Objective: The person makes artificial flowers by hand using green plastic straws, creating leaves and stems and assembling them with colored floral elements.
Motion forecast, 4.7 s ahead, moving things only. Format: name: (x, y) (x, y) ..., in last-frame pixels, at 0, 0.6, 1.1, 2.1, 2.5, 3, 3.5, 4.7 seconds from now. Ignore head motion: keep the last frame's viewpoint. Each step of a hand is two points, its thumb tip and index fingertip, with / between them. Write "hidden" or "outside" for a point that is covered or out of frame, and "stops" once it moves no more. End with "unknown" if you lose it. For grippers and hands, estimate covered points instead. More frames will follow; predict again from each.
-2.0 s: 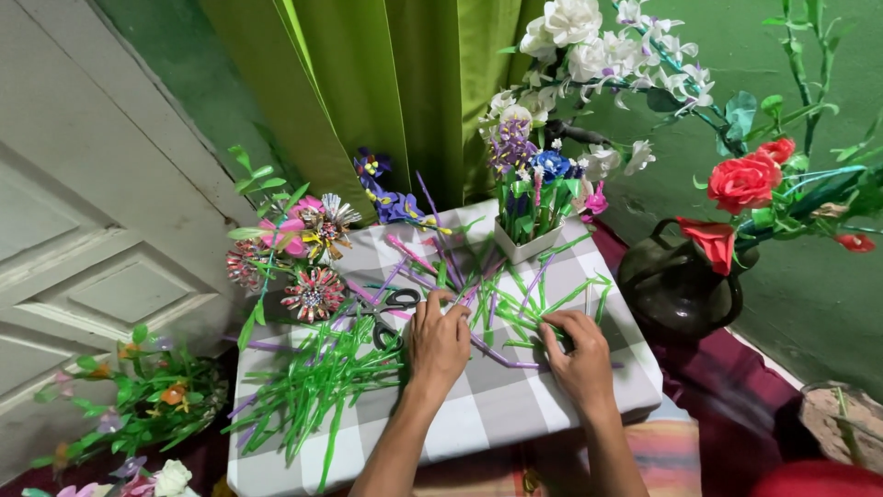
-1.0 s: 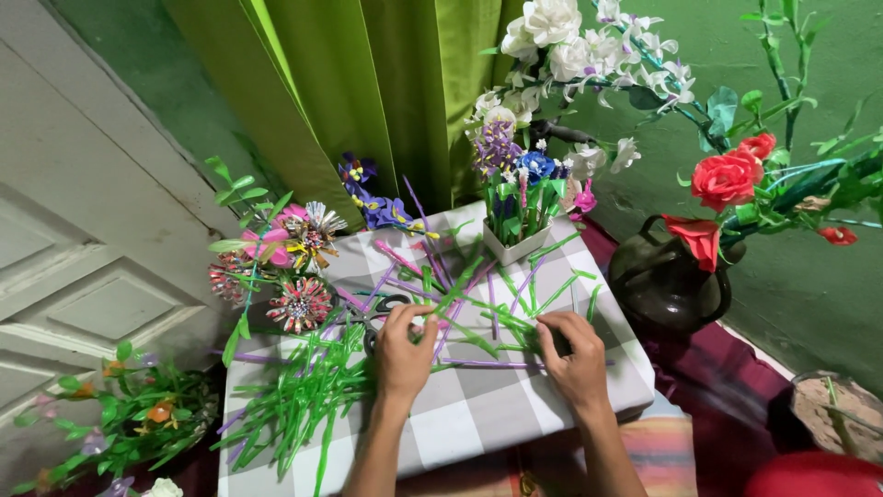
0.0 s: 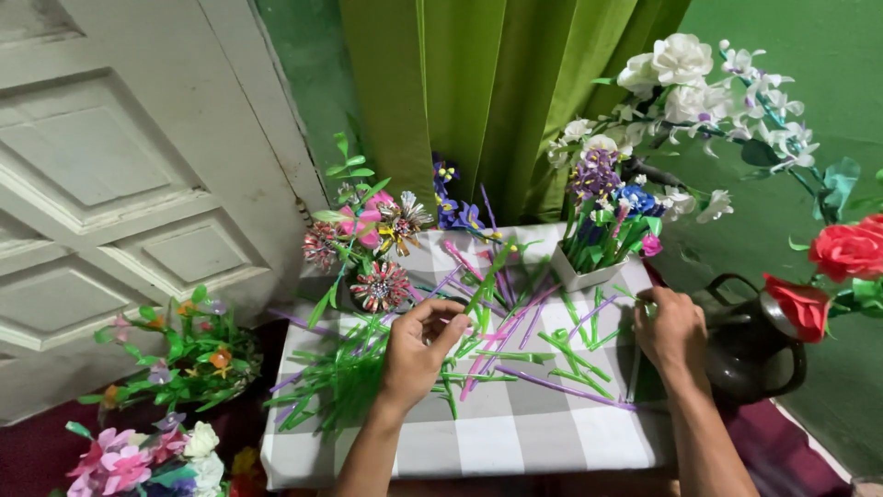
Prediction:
green plastic straw stem: (483, 290) (532, 184) (499, 156) (538, 263) (530, 250) (524, 237) (522, 235) (528, 227)
left hand: (466, 320)/(467, 314) (466, 224)/(496, 204) (441, 182)/(442, 137) (497, 317)/(487, 316) (513, 264)/(523, 254) (519, 259)/(518, 246) (517, 258)/(517, 238) (522, 250)/(522, 234)
right hand: (640, 305)/(638, 297) (543, 248)/(549, 229) (511, 225)/(523, 192) (550, 244)/(553, 250) (537, 252)/(539, 261) (525, 258)/(530, 250) (526, 262)/(539, 225) (520, 244)/(514, 222)

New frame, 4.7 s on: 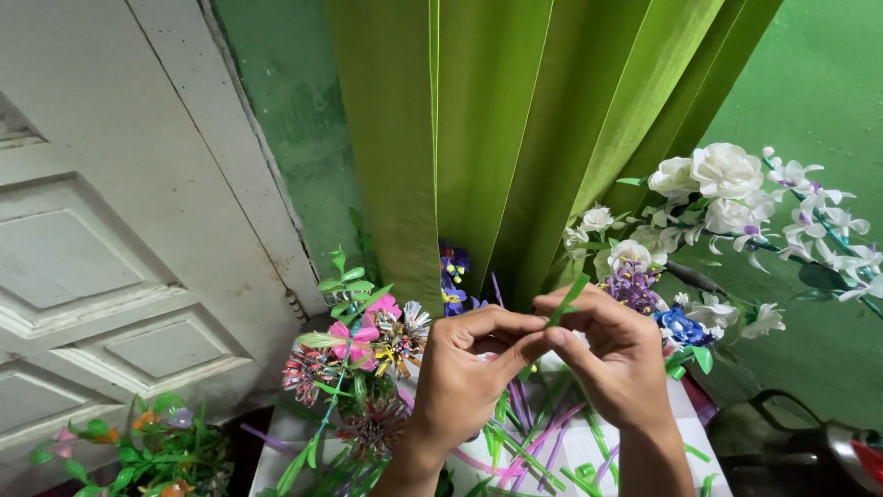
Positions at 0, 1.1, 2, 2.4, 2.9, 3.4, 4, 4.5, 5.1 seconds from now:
green plastic straw stem: (557, 316) (602, 312) (607, 308) (576, 320) (561, 316) (548, 308) (546, 294) (520, 288) (551, 299)
left hand: (554, 344)/(552, 325) (561, 351)/(563, 345) (539, 342)/(538, 316) (560, 356)/(563, 323) (557, 350)/(553, 338) (544, 335)/(541, 332) (536, 330)/(534, 316) (524, 318)/(527, 292) (535, 333)/(542, 324)
right hand: (549, 333)/(541, 307) (617, 298)/(595, 308) (623, 303)/(600, 298) (579, 321)/(556, 321) (570, 321)/(578, 311) (557, 321)/(557, 327) (565, 327)/(581, 286) (520, 333)/(509, 314) (535, 351)/(544, 336)

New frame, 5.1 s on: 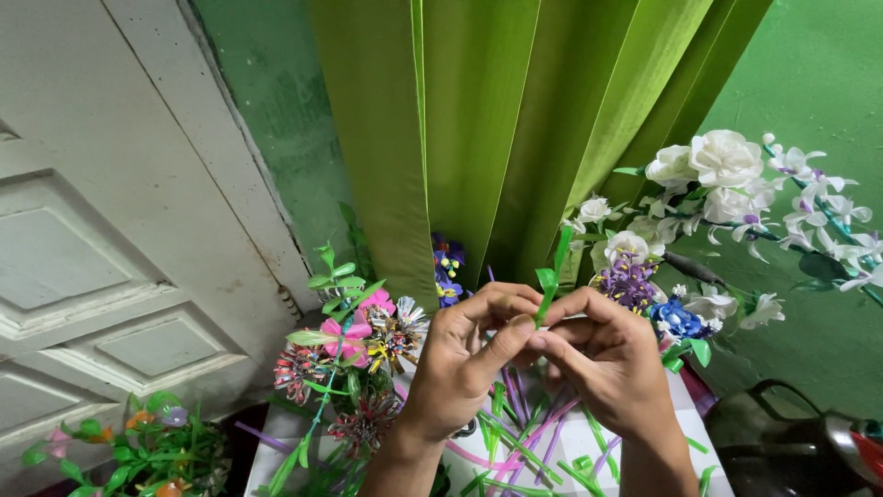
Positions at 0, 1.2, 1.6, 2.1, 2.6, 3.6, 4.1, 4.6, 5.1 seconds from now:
green plastic straw stem: (548, 293) (570, 283) (573, 282) (577, 285) (591, 290) (595, 285) (595, 283) (592, 287) (571, 271)
left hand: (531, 327)/(539, 319) (546, 337)/(548, 327) (551, 336)/(555, 326) (554, 340)/(558, 328) (556, 342)/(556, 327) (554, 333)/(556, 321) (556, 335)/(561, 316) (559, 340)/(561, 322) (543, 318)/(543, 302)
right hand: (532, 345)/(541, 330) (561, 325)/(559, 322) (564, 325)/(567, 320) (566, 332)/(571, 313) (563, 334)/(572, 330) (572, 329)/(569, 325) (569, 326)/(571, 326) (565, 339)/(571, 333) (574, 334)/(580, 304)

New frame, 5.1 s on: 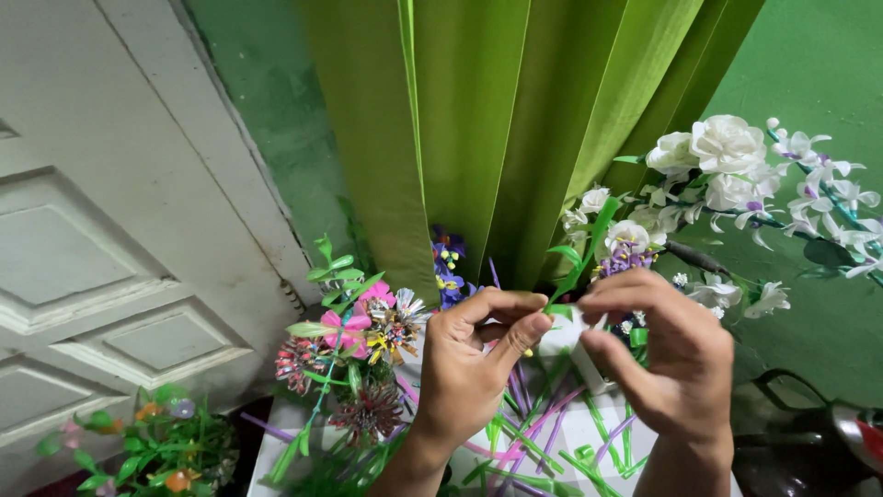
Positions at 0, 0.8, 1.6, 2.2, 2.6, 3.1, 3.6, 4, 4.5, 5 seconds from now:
green plastic straw stem: (577, 269) (479, 447) (489, 448) (581, 391) (557, 336) (585, 321) (573, 316) (576, 316) (580, 318) (546, 356)
left hand: (547, 320)/(547, 303) (363, 486)/(363, 473) (379, 495)/(380, 482) (539, 428)/(541, 388) (544, 392)/(546, 360) (540, 377)/(541, 351) (531, 359)/(534, 339) (539, 371)/(539, 349) (541, 375)/(540, 357) (542, 391)/(547, 354)
right hand: (580, 337)/(586, 306) (569, 409)/(563, 407) (498, 494)/outside (591, 389)/(618, 318) (550, 368)/(556, 353) (561, 352)/(569, 348) (542, 362)/(539, 359) (562, 367)/(545, 351) (545, 379)/(548, 355) (560, 355)/(551, 350)

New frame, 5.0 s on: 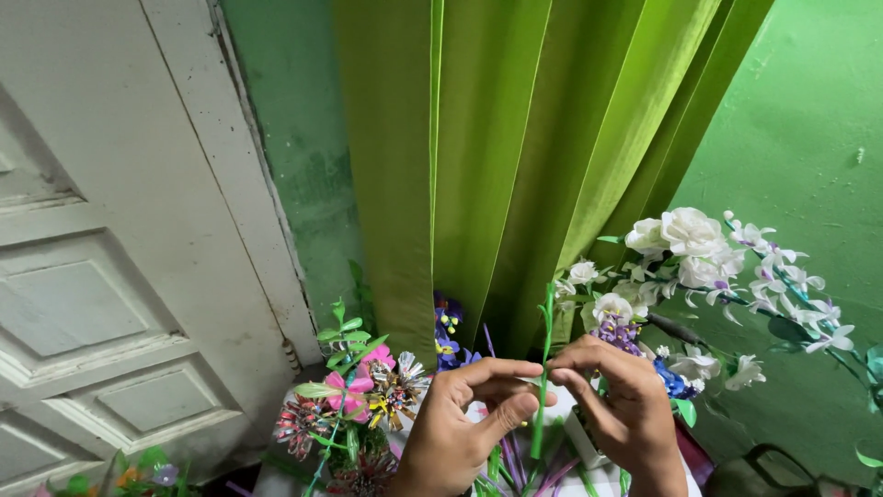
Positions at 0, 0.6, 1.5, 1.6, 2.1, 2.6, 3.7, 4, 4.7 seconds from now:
green plastic straw stem: (544, 370) (553, 360) (479, 327) (481, 313) (487, 302) (481, 317) (577, 325) (588, 331) (564, 323)
left hand: (541, 402)/(544, 374) (525, 383)/(527, 384) (510, 365)/(508, 366) (518, 369)/(515, 368) (526, 373)/(527, 366) (518, 370)/(532, 356) (525, 380)/(529, 371) (525, 385)/(535, 378) (526, 390)/(533, 393)
right hand: (555, 375)/(547, 372) (558, 369)/(559, 372) (528, 385)/(522, 371) (525, 380)/(519, 365) (538, 362)/(530, 356) (523, 369)/(510, 382) (537, 384)/(535, 374) (550, 390)/(539, 381) (533, 383)/(541, 380)

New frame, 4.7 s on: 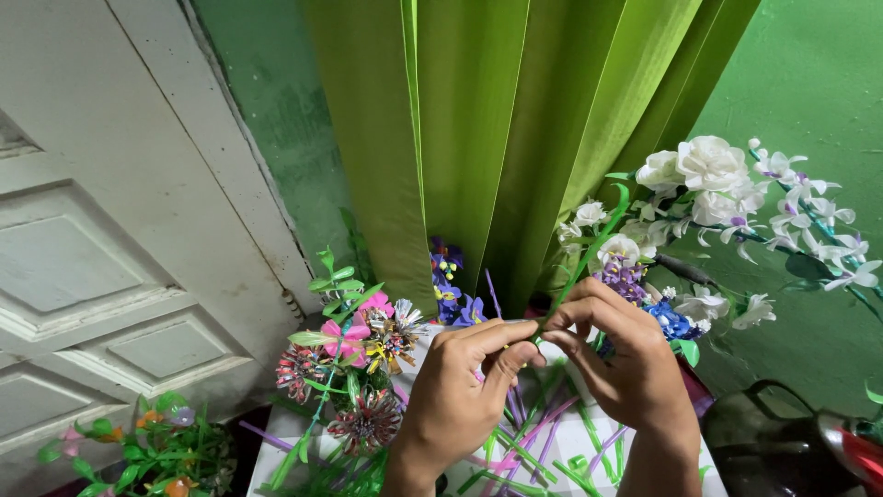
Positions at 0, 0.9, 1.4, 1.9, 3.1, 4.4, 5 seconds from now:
green plastic straw stem: (581, 269) (604, 282) (601, 285) (583, 278) (612, 291) (577, 272) (597, 290)
left hand: (536, 345)/(544, 345) (526, 350)/(544, 315) (536, 343)/(539, 349) (536, 348)/(531, 362) (547, 355)/(551, 327) (548, 356)/(551, 347) (548, 356)/(551, 341)
right hand: (544, 335)/(553, 332) (532, 364)/(549, 336) (531, 366)/(552, 340) (534, 369)/(542, 341) (555, 363)/(559, 341) (556, 338)/(555, 330) (546, 350)/(556, 343)

